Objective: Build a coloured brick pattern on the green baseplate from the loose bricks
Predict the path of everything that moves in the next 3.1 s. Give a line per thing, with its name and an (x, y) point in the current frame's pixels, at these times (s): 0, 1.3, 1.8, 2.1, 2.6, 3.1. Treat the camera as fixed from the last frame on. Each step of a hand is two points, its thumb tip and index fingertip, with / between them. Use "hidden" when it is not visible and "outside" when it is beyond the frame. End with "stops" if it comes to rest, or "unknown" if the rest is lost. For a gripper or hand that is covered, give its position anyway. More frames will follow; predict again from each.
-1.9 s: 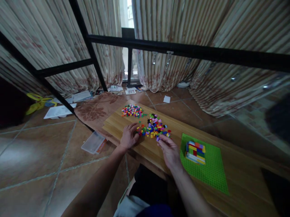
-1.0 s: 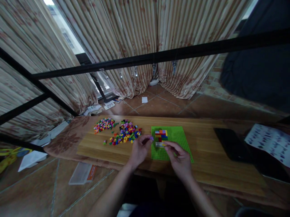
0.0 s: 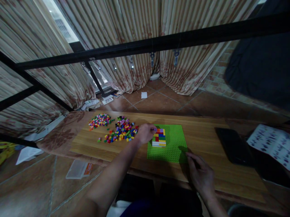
left hand: (154, 131)/(158, 131) (130, 142)/(135, 142) (110, 142)/(112, 139) (116, 143)/(118, 139) (121, 140)/(123, 136) (122, 138)/(123, 136)

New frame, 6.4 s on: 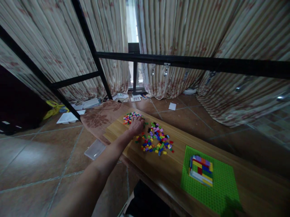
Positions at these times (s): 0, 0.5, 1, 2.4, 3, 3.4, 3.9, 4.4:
small magenta brick: hidden (169, 171) (172, 186) (182, 186) (197, 175) (197, 154) (196, 155) (197, 156)
small green brick: hidden (172, 172) (173, 181) hidden hidden hidden hidden hidden
left hand: (143, 125)/(145, 124) (170, 174)/(173, 168) (176, 195)/(178, 185) (185, 189)/(183, 186) (198, 180)/(200, 174) (197, 157)/(199, 154) (199, 161)/(198, 155) (195, 159)/(197, 156)

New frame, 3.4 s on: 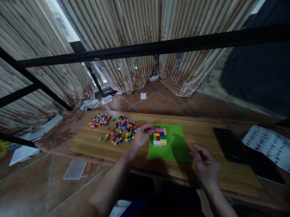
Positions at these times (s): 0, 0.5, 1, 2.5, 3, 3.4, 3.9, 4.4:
blue brick: hidden hidden hidden hidden hidden hidden (126, 133) (151, 135)
left hand: (154, 131)/(155, 128) (157, 133)/(156, 129) (155, 133)/(156, 130) (120, 151)/(123, 147) (122, 136)/(124, 134) (125, 132)/(128, 129) (128, 137)/(126, 132) (149, 137)/(153, 134)
right hand: (194, 149)/(191, 145) (195, 152)/(192, 148) (193, 153)/(190, 150) (190, 157)/(189, 150) unknown

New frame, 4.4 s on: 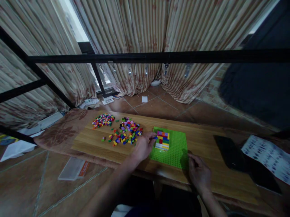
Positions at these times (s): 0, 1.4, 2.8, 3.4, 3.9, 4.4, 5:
blue brick: (155, 138) hidden hidden (167, 141) (167, 141) hidden hidden
left hand: (154, 140)/(158, 137) (166, 136)/(168, 138) (166, 139)/(169, 137) (152, 157)/(153, 148) (155, 166)/(157, 154) (98, 142)/(96, 137) (100, 138)/(98, 134)
right hand: (190, 159)/(188, 156) (191, 159)/(187, 156) (190, 159)/(186, 156) (186, 158)/(188, 150) (185, 155)/(186, 148) (146, 150)/(145, 145) (126, 143)/(127, 136)

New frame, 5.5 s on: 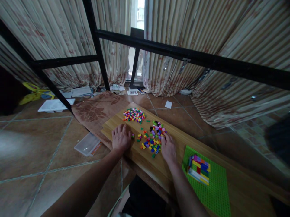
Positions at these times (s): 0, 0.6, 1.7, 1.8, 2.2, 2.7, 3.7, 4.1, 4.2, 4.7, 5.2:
blue brick: hidden hidden hidden hidden hidden hidden (145, 146) (145, 146) (144, 147) (153, 151) (164, 155)
right hand: (163, 137)/(163, 133) (156, 121)/(155, 118) (144, 130)/(141, 130) (142, 129)/(139, 128) (149, 132)/(145, 132) (143, 145)/(139, 144) (147, 149)/(145, 146) (146, 149)/(145, 147) (146, 149)/(144, 147) (144, 146)/(143, 145) (166, 158)/(164, 153)

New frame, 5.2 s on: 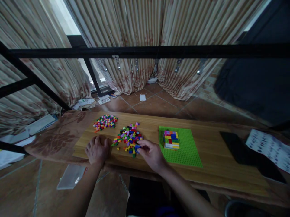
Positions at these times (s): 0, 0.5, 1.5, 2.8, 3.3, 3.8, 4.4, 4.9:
blue brick: (137, 147) (171, 133) hidden (173, 138) stops
right hand: (139, 148)/(137, 145) (174, 134)/(169, 134) (171, 135)/(170, 137) (167, 144)/(169, 136) (167, 143)/(170, 134) (168, 143)/(170, 134) (172, 143)/(175, 132) (141, 157)/(139, 152)

